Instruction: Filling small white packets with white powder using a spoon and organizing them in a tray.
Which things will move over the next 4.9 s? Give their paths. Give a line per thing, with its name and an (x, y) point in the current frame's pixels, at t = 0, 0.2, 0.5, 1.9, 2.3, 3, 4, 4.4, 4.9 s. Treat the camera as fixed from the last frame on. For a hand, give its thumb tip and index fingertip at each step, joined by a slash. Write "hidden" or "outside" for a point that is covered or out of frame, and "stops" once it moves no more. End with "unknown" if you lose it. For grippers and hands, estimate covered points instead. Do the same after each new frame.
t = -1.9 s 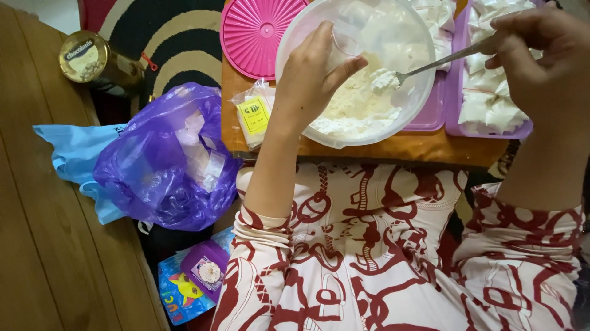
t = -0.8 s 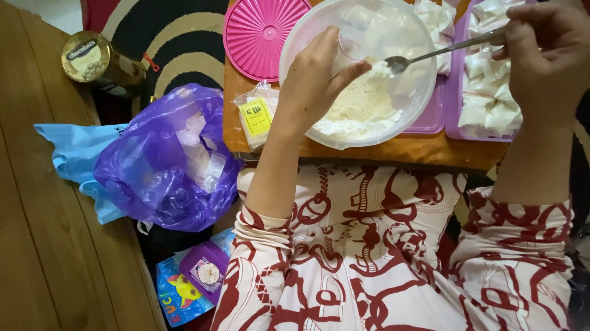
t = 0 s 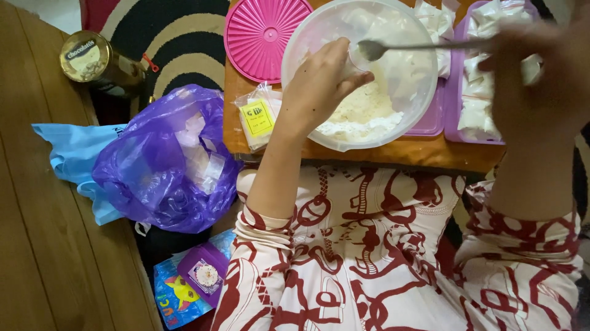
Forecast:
long metal spoon: (429, 47) (413, 69) (441, 49) (462, 47) (440, 43) (452, 42) (437, 55) (444, 51) (456, 21)
small clear zip packet: (354, 61) (354, 56) (343, 44) (354, 59) (360, 65) (350, 50) (350, 50) (353, 54) (351, 59)
left hand: (373, 77)/(345, 67) (374, 70)/(346, 63) (361, 53)/(347, 42) (372, 76)/(346, 57) (372, 83)/(346, 74) (367, 55)/(349, 42) (372, 59)/(347, 46) (373, 64)/(346, 56) (373, 73)/(344, 61)
right hand: (510, 32)/(498, 46) (470, 93)/(467, 97) (476, 39)/(473, 42) (552, 21)/(545, 14) (522, 22)/(520, 14) (533, 52)/(528, 43) (490, 24)/(482, 24) (509, 21)/(503, 18) outside

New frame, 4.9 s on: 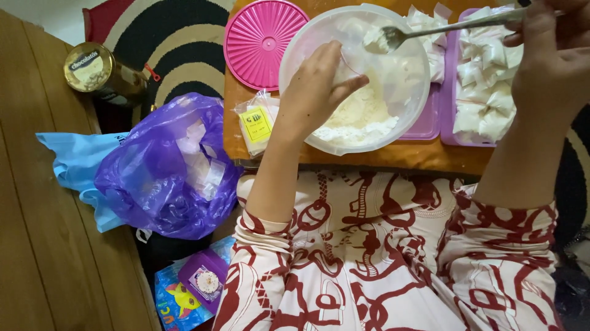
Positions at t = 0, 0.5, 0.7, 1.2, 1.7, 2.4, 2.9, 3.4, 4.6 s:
long metal spoon: (447, 28) (404, 78) (440, 48) (370, 93) (432, 63) (435, 75) (440, 74) (443, 66) (442, 48)
small clear zip packet: (347, 66) (348, 63) (347, 60) (339, 56) (339, 51) (336, 55) (342, 47) (340, 53) (346, 64)
left hand: (368, 79)/(340, 68) (369, 77)/(347, 65) (367, 74)/(338, 66) (361, 67)/(339, 55) (362, 67)/(336, 50) (359, 70)/(333, 21) (365, 64)/(340, 26) (366, 68)/(341, 36) (369, 81)/(343, 59)
right hand: outside/(540, 1) (450, 104)/(448, 104) (533, 79)/(516, 97) (376, 81)/(372, 85) (489, 36)/(481, 35) (492, 57)/(483, 57) (499, 58)/(491, 57) (505, 47)/(497, 43) (528, 22)/(516, 21)

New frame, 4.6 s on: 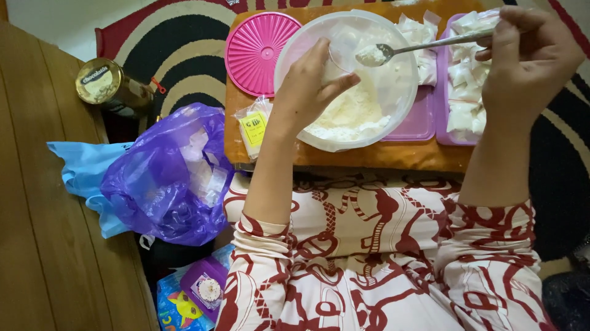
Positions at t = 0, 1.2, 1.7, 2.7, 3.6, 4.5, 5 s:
long metal spoon: (429, 45) (439, 56) (440, 57) (411, 61) (391, 82) (438, 57) (443, 51)
left hand: (360, 78)/(335, 59) (363, 79)/(336, 64) (362, 81)/(336, 64) (359, 75)/(339, 58) (353, 68)/(333, 52) (357, 70)/(333, 57) (357, 75)/(336, 44)
right hand: (508, 16)/(497, 16) (514, 27)/(502, 25) (513, 24)/(503, 21) (468, 86)/(457, 97) (422, 63)/(415, 59) (501, 29)/(494, 24) (518, 19)/(508, 18)

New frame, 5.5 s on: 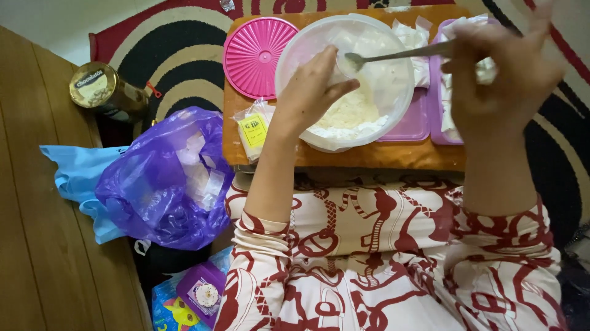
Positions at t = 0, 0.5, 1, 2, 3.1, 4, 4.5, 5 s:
long metal spoon: (404, 55) (430, 51) (366, 97) (428, 53) (419, 50) (355, 97) stops
left hand: (358, 84)/(336, 70) (355, 76)/(335, 57) (359, 78)/(334, 58) (358, 80)/(332, 72) (360, 78)/(331, 73) (357, 71)/(330, 65) (353, 82)/(336, 45) (334, 57)/(331, 64)
right hand: (463, 24)/(451, 33) (497, 72)/(493, 78) (373, 85)/(372, 86) (489, 26)/(481, 23) (468, 58)/(473, 50) (378, 52)/(375, 48) (365, 53)/(368, 62) (357, 60)/(359, 68)

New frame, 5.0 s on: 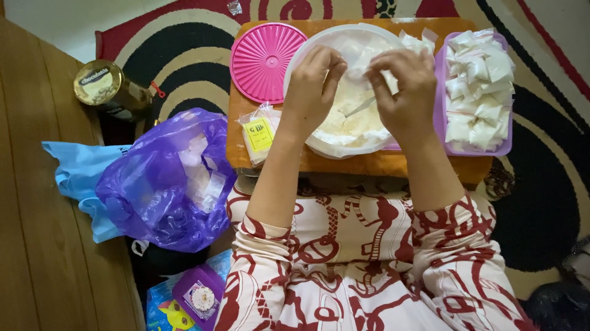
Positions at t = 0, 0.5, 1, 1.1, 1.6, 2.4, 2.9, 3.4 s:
small clear zip packet: (356, 74) (355, 86) (356, 76) (355, 82) (357, 86) (352, 94) (359, 89) (352, 90)
left hand: (344, 64)/(341, 70) (343, 64)/(339, 72) (345, 65)/(339, 73) (344, 63)/(339, 71) (350, 71)/(347, 72) (351, 88)/(343, 70) (345, 77)/(329, 66) (348, 79)/(333, 64)
right hand: (366, 68)/(369, 75) (371, 65)/(373, 71) (376, 64)/(376, 71) (372, 69)/(373, 71) (373, 77)/(375, 71) (359, 88)/(367, 73) (374, 77)/(388, 67) (357, 78)/(361, 78)

